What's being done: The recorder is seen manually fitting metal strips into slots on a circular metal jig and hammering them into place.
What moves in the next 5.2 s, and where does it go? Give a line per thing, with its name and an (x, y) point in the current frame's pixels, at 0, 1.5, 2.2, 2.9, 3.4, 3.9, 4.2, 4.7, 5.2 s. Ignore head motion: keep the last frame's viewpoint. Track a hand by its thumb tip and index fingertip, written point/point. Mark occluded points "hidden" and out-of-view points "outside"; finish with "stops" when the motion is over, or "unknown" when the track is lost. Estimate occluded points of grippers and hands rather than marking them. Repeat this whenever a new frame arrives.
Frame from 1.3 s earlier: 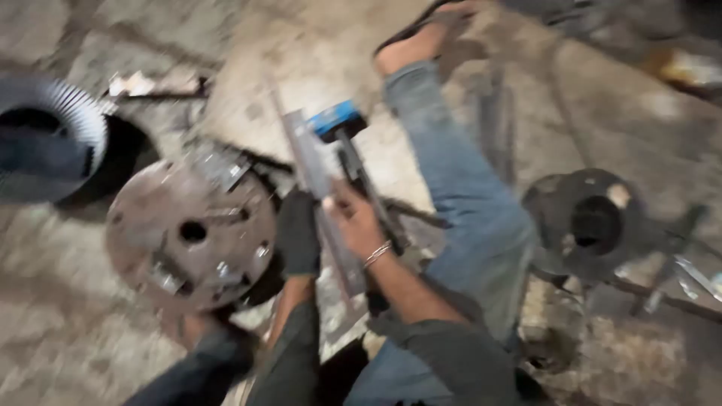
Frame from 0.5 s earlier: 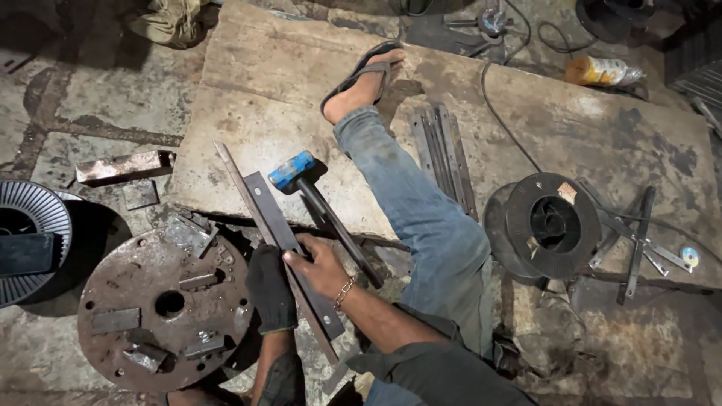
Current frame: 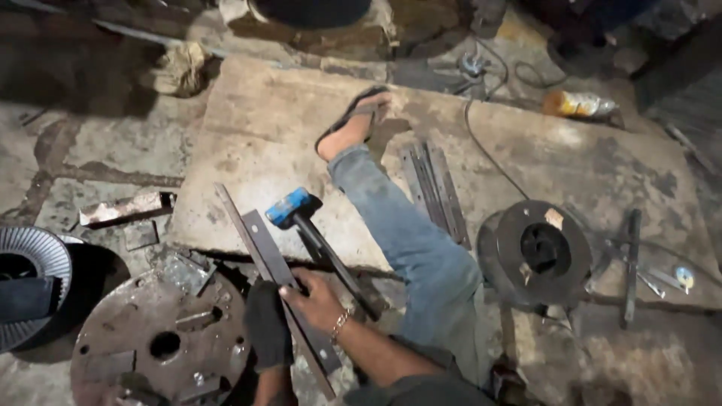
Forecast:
flat grey slotted metal strip: (291, 291) (295, 283) (297, 278) (294, 274) (293, 274) (296, 271) (292, 274) stops
long rusty metal straightedge with crosspiece: (276, 291) (277, 280) (278, 274) (275, 270) (272, 268) (262, 274) (262, 268) (271, 264) (273, 266)
left hand: (264, 319)/(267, 307) (269, 284)/(275, 275) (270, 280)/(272, 267) (269, 280)/(268, 265) (267, 280)/(269, 266) (258, 279)/(266, 271) (259, 277)/(267, 270) (268, 278)/(273, 267) (269, 279)/(271, 266)
right hand: (282, 291)/(286, 275) (289, 283)/(286, 270) (292, 276)/(288, 266) (290, 276)/(287, 265) (289, 277)/(287, 265) (294, 266)/(293, 253) (291, 274)/(289, 258) stops

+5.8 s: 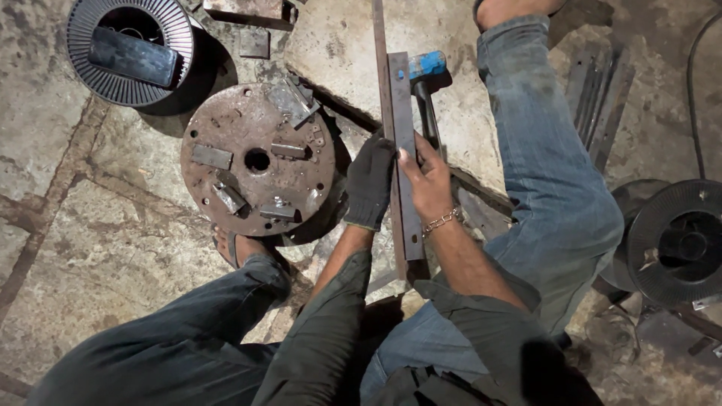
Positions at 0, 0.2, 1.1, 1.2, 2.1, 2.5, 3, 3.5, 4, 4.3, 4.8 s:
flat grey slotted metal strip: (406, 156) (405, 155) (406, 153) (406, 153) (420, 143) (402, 154) (403, 153) (404, 152) (405, 152) (426, 141) (409, 151)
long rusty metal straightedge with crosspiece: (389, 135) (388, 135) (389, 135) (390, 134) (378, 130) (384, 132) (385, 131) (387, 132) (388, 133) (373, 129) (378, 128)
right hand: (400, 154)/(404, 132) (398, 153)/(405, 132) (399, 151)/(402, 133) (398, 150)/(403, 132) (427, 135)/(415, 138) (403, 150)/(408, 136) (404, 150)/(410, 134) (405, 149)/(411, 133) (404, 151)/(411, 134) (433, 144)/(415, 142) (407, 149)/(411, 130)

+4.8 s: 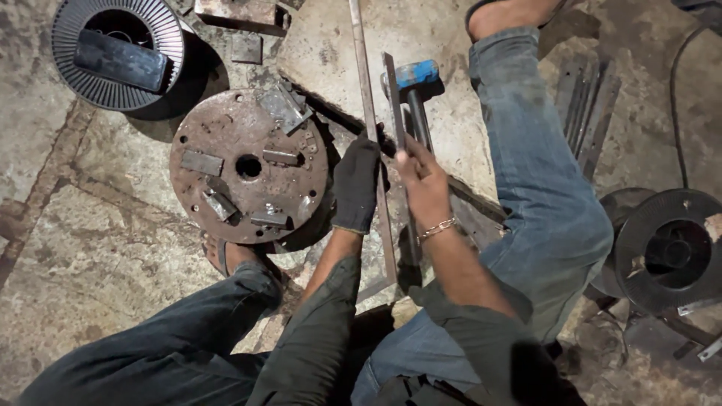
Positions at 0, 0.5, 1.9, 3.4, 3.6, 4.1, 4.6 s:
left hand: (369, 150)/(376, 143) (372, 150)/(378, 146) (376, 150)/(377, 135) (377, 147)/(372, 129) (376, 148)/(372, 129) (375, 149)/(373, 133) (375, 148)/(375, 134)

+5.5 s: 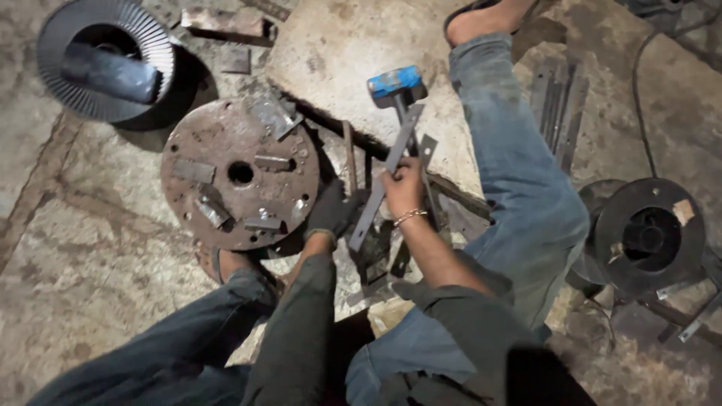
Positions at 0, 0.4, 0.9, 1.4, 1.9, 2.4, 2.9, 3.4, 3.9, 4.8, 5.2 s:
flat grey slotted metal strip: (387, 176) (385, 185) (383, 174) (271, 183) (266, 187) (262, 191) (263, 193) (277, 196) (274, 198) (282, 201) (279, 194)
long rusty metal straightedge with crosspiece: (354, 203) (354, 198) (362, 221) stops
blue-headed hammer: (411, 138) (411, 138) (411, 138) (391, 135) (384, 130) (272, 191) (275, 183) (292, 186) (279, 206) (300, 192) (297, 186)
left hand: (365, 193)/(349, 192) (361, 216)/(349, 220) (367, 208)/(351, 205) (266, 234)/(258, 225) (249, 231)/(252, 230) (254, 219)/(256, 219) (266, 235)/(256, 233) (260, 240)/(260, 239) (265, 235)/(263, 236) (269, 236)/(268, 234) (267, 242)/(269, 242)
right hand: (384, 174)/(399, 164) (381, 182)/(396, 170) (381, 174)/(399, 166) (388, 151)/(407, 132) (390, 156)/(409, 154) (301, 213)/(321, 213) (307, 205)/(324, 205) (321, 206)/(336, 208) (312, 223)/(329, 225) (328, 212)/(342, 214) (325, 206)/(341, 209)

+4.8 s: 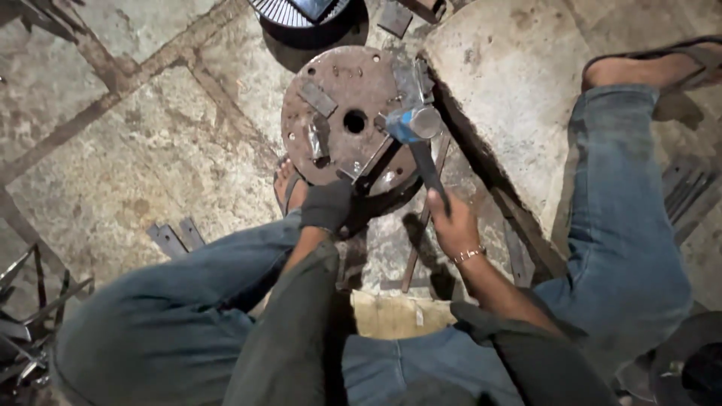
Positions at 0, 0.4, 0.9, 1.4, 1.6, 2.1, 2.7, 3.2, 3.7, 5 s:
flat grey slotted metal strip: (372, 158) (373, 150) (365, 145) (374, 143) (372, 145) (370, 145) (366, 145) (374, 117) (377, 102) (375, 148)
blue-headed hammer: (425, 162) (425, 156) (415, 150) (415, 145) (421, 145) (438, 135) (405, 152) (400, 149) (409, 142) (429, 142)
left hand: (345, 185)/(344, 182) (340, 189)/(340, 190) (338, 172)/(336, 176) (356, 164)/(352, 162) (348, 167)/(346, 168) (338, 180)/(335, 181) (345, 163)/(343, 166) (358, 147)/(353, 145) (360, 133)/(349, 106) (340, 184)/(336, 184)
right hand: (431, 194)/(434, 200) (431, 186)/(437, 195) (418, 180)/(424, 195) (422, 174)/(424, 196) (428, 174)/(431, 188) (443, 165)/(444, 185) (415, 179)/(424, 200) (407, 178)/(411, 191) (414, 171)/(418, 187) (437, 170)/(435, 186)

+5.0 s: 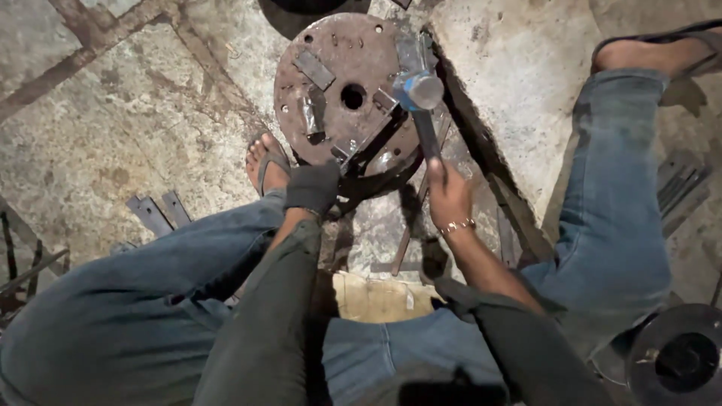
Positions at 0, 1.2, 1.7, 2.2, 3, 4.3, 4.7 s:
flat grey slotted metal strip: (370, 138) (429, 162) (511, 170) (506, 179) (504, 174) (505, 167) (507, 165)
long rusty metal straightedge with crosspiece: (421, 196) hidden (422, 192) (430, 200) (473, 147) (466, 144) (465, 144)
blue-headed hammer: (426, 133) (531, 159) stops
left hand: (333, 175)/(328, 175) (414, 202)/(419, 193) (439, 224)/(420, 215) (454, 223)/(439, 215) (500, 161)/(499, 145) (494, 155)/(492, 140) (494, 155)/(491, 138)
right hand: (434, 163)/(431, 179) (422, 167)/(428, 164) (507, 179)/(515, 171) (510, 177)/(508, 177) (507, 164)/(500, 171) stops

